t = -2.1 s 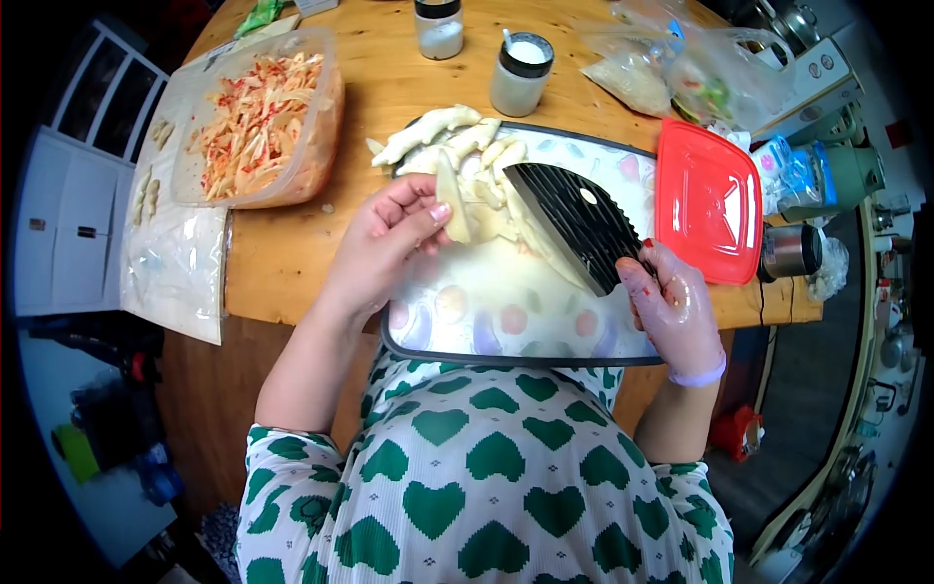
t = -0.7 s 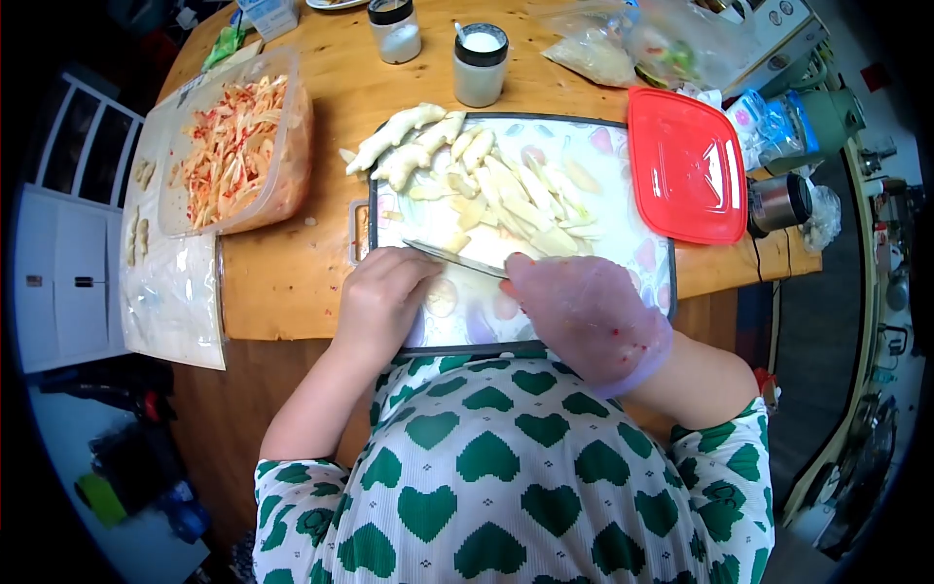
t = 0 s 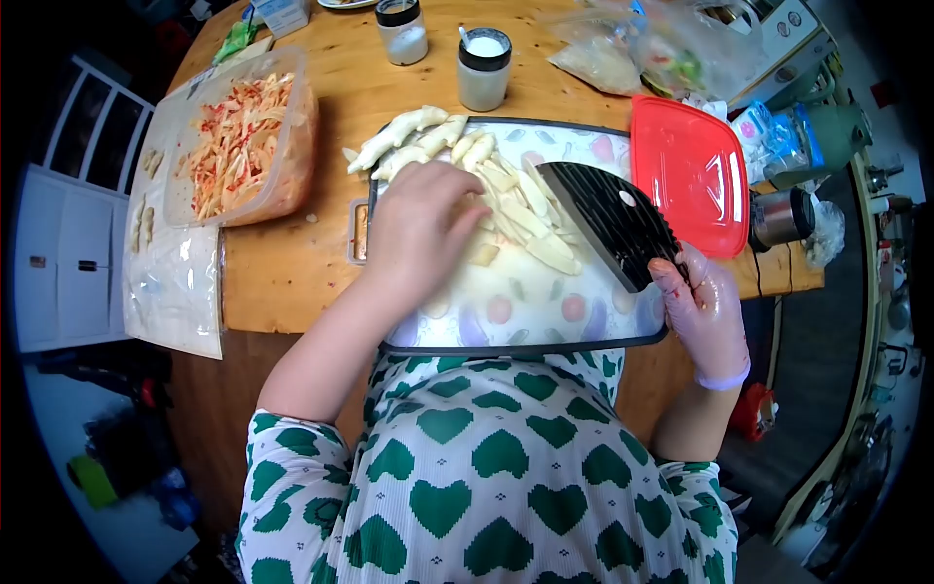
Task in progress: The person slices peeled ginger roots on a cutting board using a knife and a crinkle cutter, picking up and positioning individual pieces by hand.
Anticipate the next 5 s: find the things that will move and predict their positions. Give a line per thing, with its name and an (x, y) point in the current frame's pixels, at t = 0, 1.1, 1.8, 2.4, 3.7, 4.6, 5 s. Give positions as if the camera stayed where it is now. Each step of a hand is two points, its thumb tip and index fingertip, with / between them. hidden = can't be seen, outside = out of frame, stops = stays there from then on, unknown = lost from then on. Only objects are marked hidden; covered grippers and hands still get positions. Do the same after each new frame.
black ridged cleaver knife: (613, 222) (554, 224) (586, 215) (518, 256) (585, 217) (555, 244) (500, 244)
small peeled ginger piece: (464, 146) (464, 146) (464, 146) (464, 146) hidden hidden (416, 168)
large knobby peeled ginger root: (429, 145) (429, 145) (429, 145) (423, 138) (458, 120) (459, 116) (432, 144)
left hand: (485, 207)/(472, 193) (439, 253)/(433, 249) (460, 250)/(455, 237) (417, 168)/(408, 142) (451, 156)/(449, 141) (457, 159)/(451, 142) (391, 190)/(391, 173)
right hand: (649, 268)/(660, 275) (604, 259)/(617, 264) (629, 250)/(639, 262) (567, 280)/(585, 280) (631, 247)/(640, 252) (605, 270)/(621, 271) (544, 251)/(561, 255)

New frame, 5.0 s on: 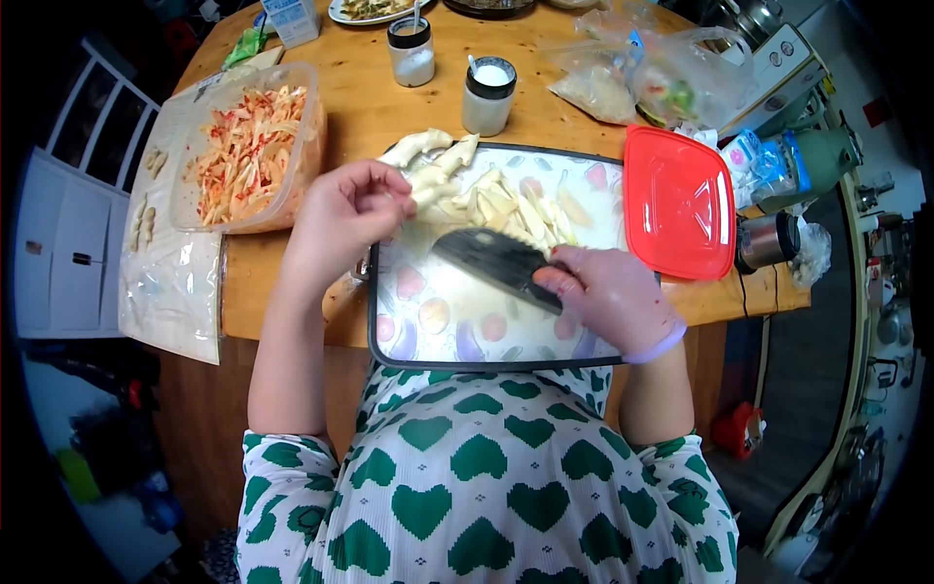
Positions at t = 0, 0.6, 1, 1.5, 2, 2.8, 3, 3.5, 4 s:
black ridged cleaver knife: (499, 266) (511, 252) (521, 271) (492, 259) (520, 271) (513, 269) (503, 262) (508, 263) (462, 246)
small peeled ginger piece: (423, 190) (478, 265) stops
left hand: (399, 210)/(399, 193) (467, 283)/(467, 271) (453, 282)/(469, 261) (451, 289)/(469, 265) (453, 283)/(472, 264) (449, 285)/(470, 266) stops
right hand: (541, 273)/(556, 277) (556, 275)/(577, 282) (570, 304)/(590, 305) (540, 291)/(556, 296) (565, 301)/(585, 308) (560, 302)/(580, 305) (545, 293)/(567, 295) (554, 295)/(573, 300) (505, 278)/(526, 280)

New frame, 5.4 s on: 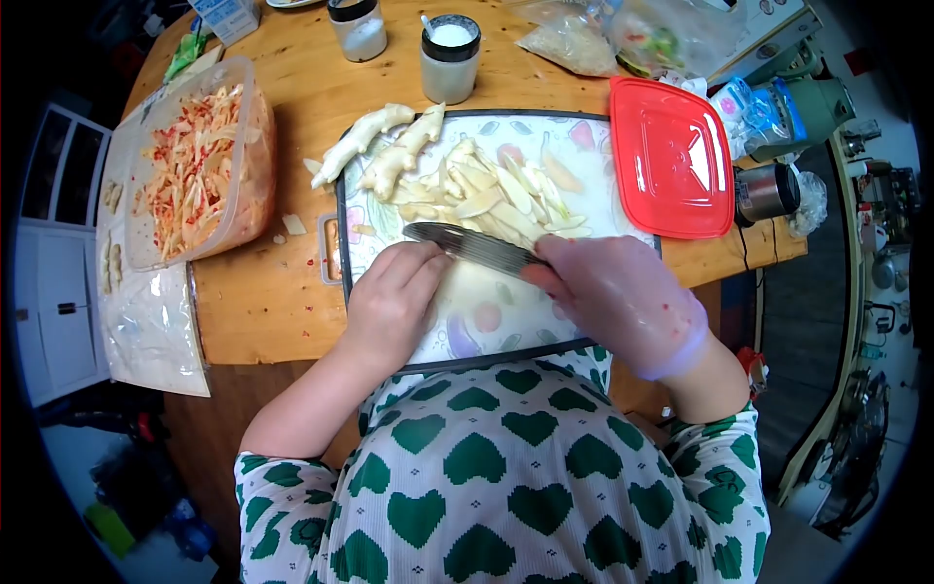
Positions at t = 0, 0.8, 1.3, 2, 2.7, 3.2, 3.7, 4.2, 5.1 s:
black ridged cleaver knife: (474, 247) (494, 252) (501, 254) (555, 220) (598, 187) (588, 187) (522, 269) (568, 219) (526, 246)
small peeled ginger piece: (454, 258) (458, 261) (464, 260) (469, 228) hidden hidden hidden hidden hidden
peeled ginger finger: (461, 150) (461, 150) (461, 150) (461, 150) (459, 145) (460, 136) (393, 220) stops
left hand: (433, 279)/(443, 261) (432, 279)/(449, 267) (446, 276)/(455, 266) (443, 254)/(454, 242) (460, 153)/(454, 139) (463, 148)/(462, 116) (377, 231)/(367, 210) (429, 231)/(426, 210) (466, 268)/(464, 260)
right hand: (529, 275)/(552, 275) (547, 278)/(575, 284) (555, 280)/(579, 287) (608, 253)/(616, 250) (635, 229)/(643, 239) (628, 226)/(636, 240) (578, 288)/(585, 289) (616, 256)/(627, 255) (573, 268)/(587, 269)

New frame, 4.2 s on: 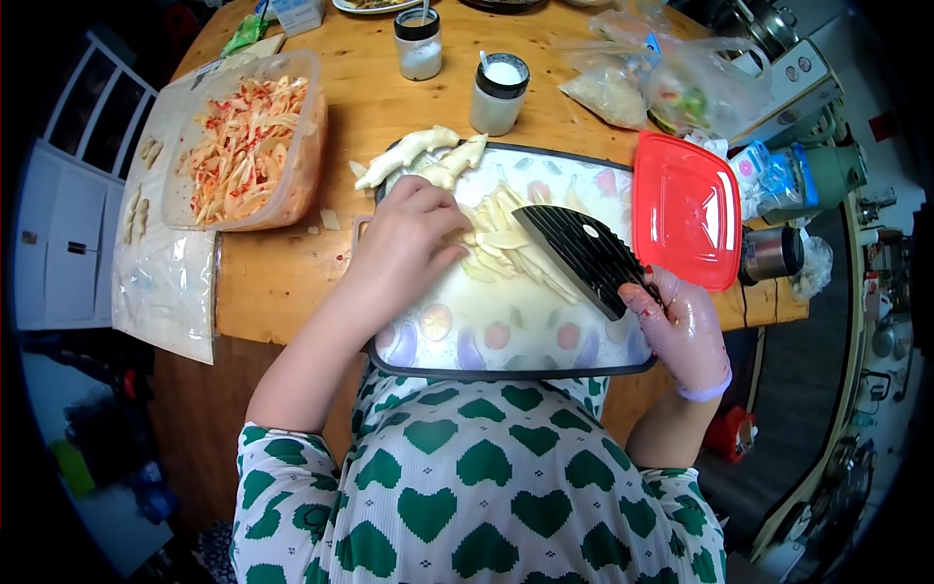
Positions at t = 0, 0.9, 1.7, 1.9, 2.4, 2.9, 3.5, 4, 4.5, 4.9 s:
black ridged cleaver knife: (584, 255) (543, 275) (533, 286) (532, 285) (517, 283) (520, 292) (544, 290) (541, 297) (536, 293) (523, 288)
left hand: (458, 247)/(459, 228) (486, 287)/(486, 279) (476, 291)/(475, 283) (476, 292)/(478, 283) (477, 288)/(475, 281) stops
right hand: (622, 293)/(632, 295) (582, 300)/(594, 303) (583, 319)/(602, 326) (581, 320)/(597, 322) (571, 320)/(577, 324) (581, 335)/(579, 331) (587, 326)/(609, 333) (587, 329)/(608, 337) (587, 327)/(604, 335) (574, 322)/(584, 329)

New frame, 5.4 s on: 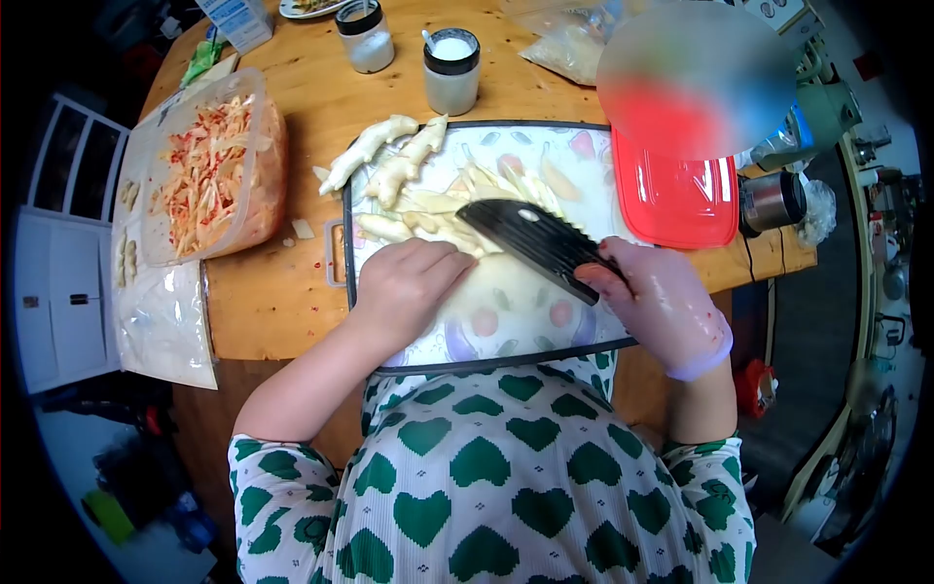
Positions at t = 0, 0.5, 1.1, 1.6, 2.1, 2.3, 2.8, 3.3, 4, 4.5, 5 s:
black ridged cleaver knife: (536, 242) (520, 252) (498, 267) (486, 255) (495, 263) (441, 249) (484, 263) (467, 251) (417, 244) (475, 261) (468, 254)
peeled ginger finger: (385, 228) (401, 239) (459, 266) stops
left hand: (465, 267)/(462, 261) (389, 254)/(388, 225) (444, 281)/(443, 269) (432, 288)/(443, 267) (434, 285)/(445, 268) (432, 288)/(445, 267) (430, 291)/(443, 268) (428, 293)/(440, 270) (424, 295)/(438, 268) (429, 290)/(439, 269) (423, 295)/(437, 269)
right hand: (588, 272)/(601, 273) (564, 278)/(582, 277) (552, 298)/(577, 300) (547, 284)/(560, 282) (543, 293)/(568, 295) (496, 279)/(517, 279) (537, 293)/(564, 291) (515, 278)/(532, 273) (465, 277)/(488, 271) (535, 293)/(557, 288) (513, 279)/(540, 278)

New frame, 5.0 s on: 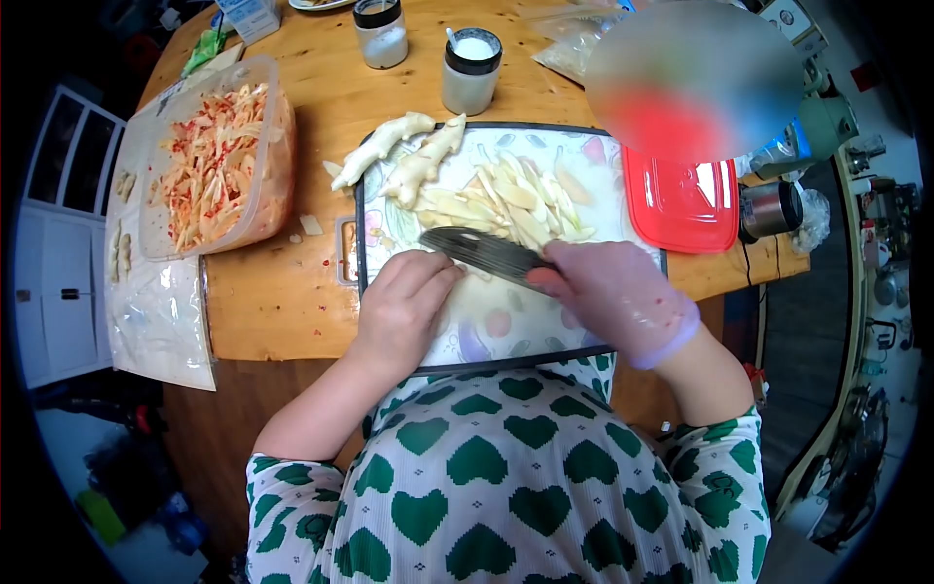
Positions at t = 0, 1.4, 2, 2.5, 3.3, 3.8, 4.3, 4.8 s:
black ridged cleaver knife: (487, 254) (455, 254) (480, 258) (453, 246) (426, 247) (478, 261) (475, 255) (504, 229)
peeled ginger finger: (471, 272) (462, 271) (454, 268) (454, 268) (451, 271) (450, 272) (444, 265) (439, 264)
left hand: (438, 295)/(455, 268) (444, 287)/(451, 273) (436, 291)/(447, 271) (434, 295)/(445, 269) (429, 298)/(442, 271) (434, 292)/(440, 277) (431, 292)/(438, 277) (417, 273)/(402, 259)
right hand: (533, 280)/(558, 279) (505, 283)/(525, 279) (537, 287)/(561, 283) (505, 269)/(531, 273) (473, 273)/(500, 266) (533, 285)/(557, 281) (520, 269)/(545, 273) (553, 259)/(575, 266)

